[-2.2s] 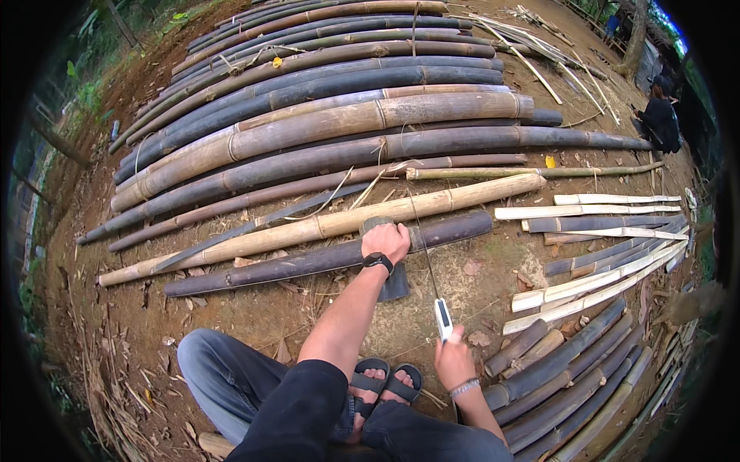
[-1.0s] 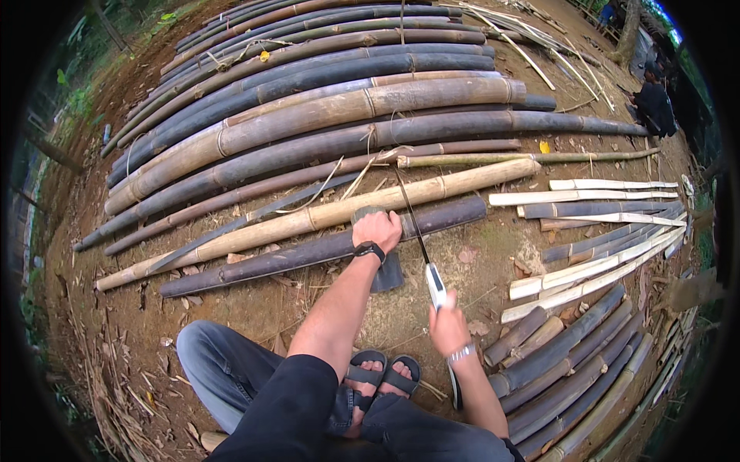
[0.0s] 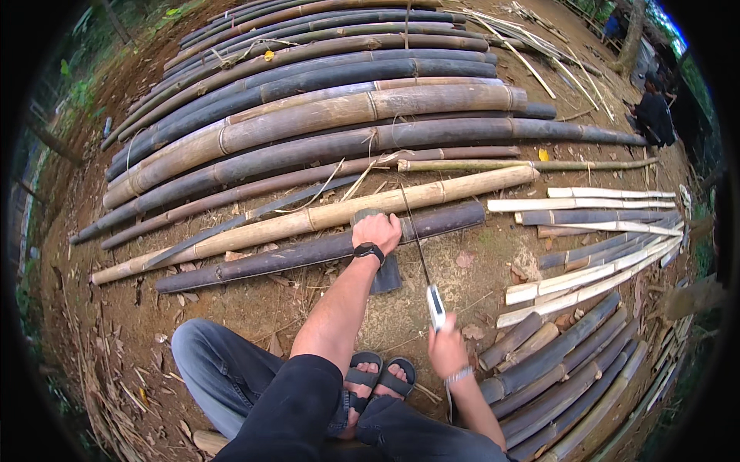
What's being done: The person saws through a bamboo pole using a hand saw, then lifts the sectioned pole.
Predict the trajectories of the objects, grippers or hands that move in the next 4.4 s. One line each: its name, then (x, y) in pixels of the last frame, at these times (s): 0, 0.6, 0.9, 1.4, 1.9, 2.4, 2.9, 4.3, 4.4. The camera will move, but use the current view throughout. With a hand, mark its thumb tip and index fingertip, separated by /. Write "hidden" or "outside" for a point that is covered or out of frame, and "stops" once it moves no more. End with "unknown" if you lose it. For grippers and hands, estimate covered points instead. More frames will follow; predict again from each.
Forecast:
hand saw with white handle: (429, 282) (432, 299) (425, 287) (428, 272) (421, 271) (429, 287) (421, 266) (434, 305) (434, 303)
right hand: (432, 331)/(449, 322) (431, 337)/(448, 327) (426, 326)/(443, 316) (429, 319)/(445, 310) (427, 315)/(443, 304) (431, 328)/(448, 316) (426, 317)/(442, 307) (432, 336)/(446, 328) (434, 338)/(449, 330)

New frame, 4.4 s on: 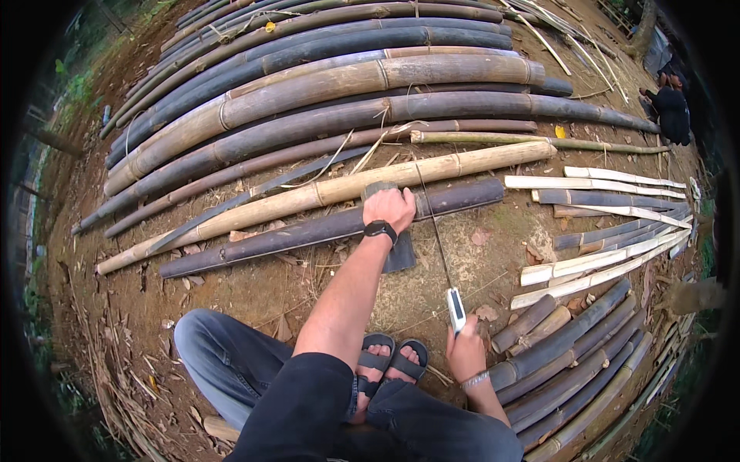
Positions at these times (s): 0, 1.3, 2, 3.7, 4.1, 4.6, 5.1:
hand saw with white handle: (450, 283) (445, 281) (446, 275) (447, 270) (450, 260) (441, 265) (442, 243)
right hand: (449, 319)/(464, 311) (443, 320)/(460, 309) (446, 316)/(464, 304) (447, 311)/(466, 299) (451, 303)/(469, 292) (446, 316)/(464, 305) (444, 290)/(461, 282)

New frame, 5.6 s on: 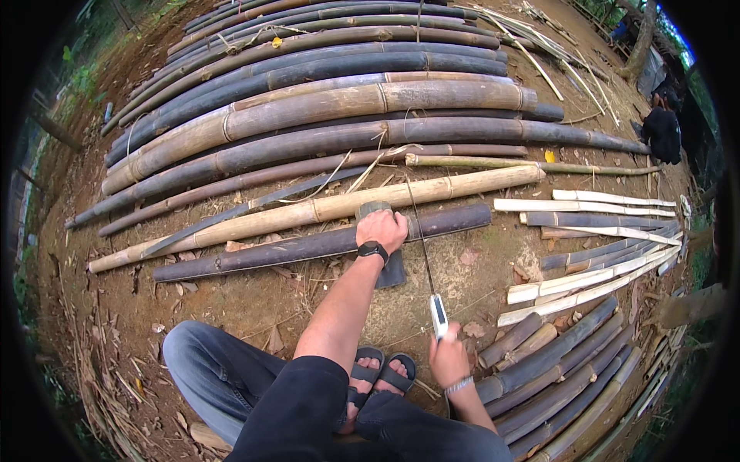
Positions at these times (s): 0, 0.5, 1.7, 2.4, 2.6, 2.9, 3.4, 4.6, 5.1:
hand saw with white handle: (432, 290) (429, 299) (471, 353) (474, 315) (460, 292) (455, 301) (456, 301) (441, 305) (445, 318)
dark purple-brown bamboo pole: (326, 244) (327, 242) (362, 279) (353, 240) (338, 237) (341, 249) (338, 248) stops
left hand: (398, 214)/(389, 223) (393, 253)/(383, 207) (415, 292)/(411, 245) (424, 244)/(414, 214) (415, 240)/(406, 213) (417, 257)/(408, 218) (306, 270)/(304, 237) (414, 255)/(402, 222) (415, 248)/(402, 226)
right hand: (434, 336)/(451, 327) (431, 343)/(442, 336) (465, 410)/(482, 394) (468, 371)/(483, 359) (458, 341)/(473, 335) (453, 346)/(467, 340) (454, 348)/(468, 340) (437, 354)/(458, 334) (440, 358)/(460, 339)

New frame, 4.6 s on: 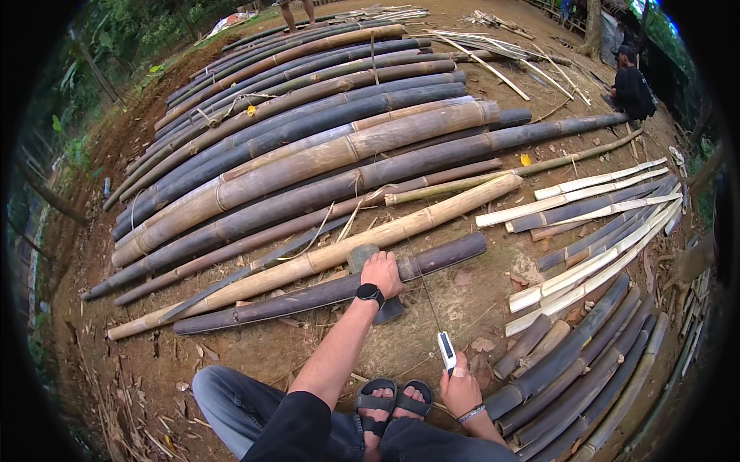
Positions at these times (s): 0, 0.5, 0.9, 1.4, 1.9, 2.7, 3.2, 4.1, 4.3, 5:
hand saw with white handle: (439, 328) (444, 339) (447, 326) (437, 315) (442, 310) (435, 304) (444, 311) (449, 331) (442, 300) (446, 323)
right hand: (444, 374)/(460, 351) (447, 377)/(463, 356) (452, 370)/(466, 350) (444, 359)/(458, 342) (449, 354)/(464, 334) (443, 350)/(457, 333) (451, 354)/(465, 337) (453, 370)/(469, 353) (449, 345)/(463, 329) (454, 369)/(470, 350)

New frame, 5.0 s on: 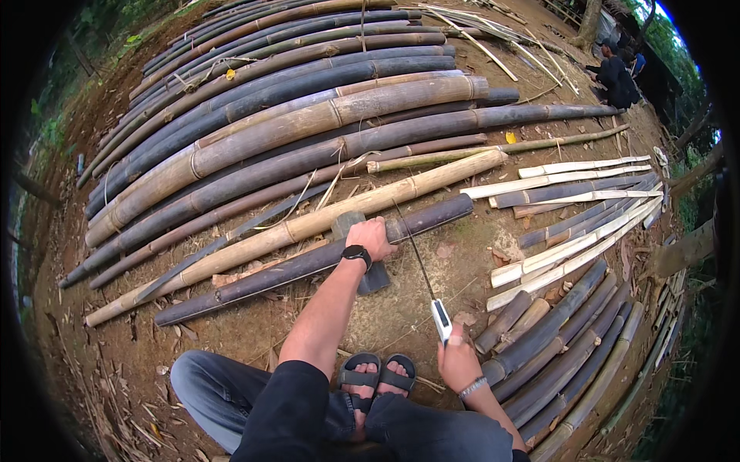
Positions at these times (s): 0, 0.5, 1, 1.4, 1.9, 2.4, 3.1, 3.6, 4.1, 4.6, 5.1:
hand saw with white handle: (432, 297) (428, 264) (430, 300) (426, 283) (413, 289) (420, 269) (417, 265) (423, 278) (420, 295) (423, 263) (430, 309)
dark purple-brown bamboo pole: (324, 258) (327, 258) (324, 251) (330, 257) (324, 245) (335, 252) (330, 251) (327, 254) (326, 251) (338, 251) (331, 254)
left hand: (395, 248)/(378, 230) (400, 251)/(383, 233) (390, 243)/(370, 226) (395, 250)/(377, 232) (380, 241)/(362, 224) (392, 249)/(374, 231) (389, 247)/(373, 230) (389, 247)/(372, 230) (385, 247)/(366, 232) (395, 248)/(378, 230) (388, 252)/(371, 232)
right hand: (440, 344)/(456, 325) (435, 310)/(450, 289) (437, 342)/(452, 326) (434, 325)/(445, 309) (429, 340)/(436, 319) (434, 319)/(439, 301) (431, 314)/(436, 298) (439, 328)/(444, 311) (441, 346)/(446, 329) (435, 316)/(442, 298) (443, 346)/(450, 328)

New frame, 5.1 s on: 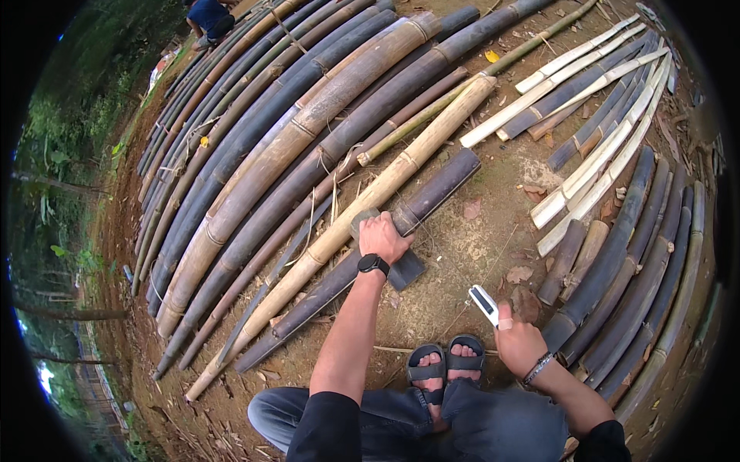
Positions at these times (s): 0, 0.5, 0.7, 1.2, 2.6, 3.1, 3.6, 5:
hand saw with white handle: (467, 284) (443, 242) (447, 249) (446, 268) (437, 238) (455, 282) (441, 239) (468, 271)
dark purple-brown bamboo pole: (356, 262) (360, 254) (357, 256) (351, 253) (364, 245) (357, 248) (363, 247) (360, 257)
right hand: (493, 319)/(496, 297) (470, 288)/(478, 267) (480, 293)/(482, 271) (477, 309)/(479, 283) (467, 287)/(468, 268) (481, 322)/(484, 301) (469, 284)/(472, 261) (496, 311)/(500, 290)

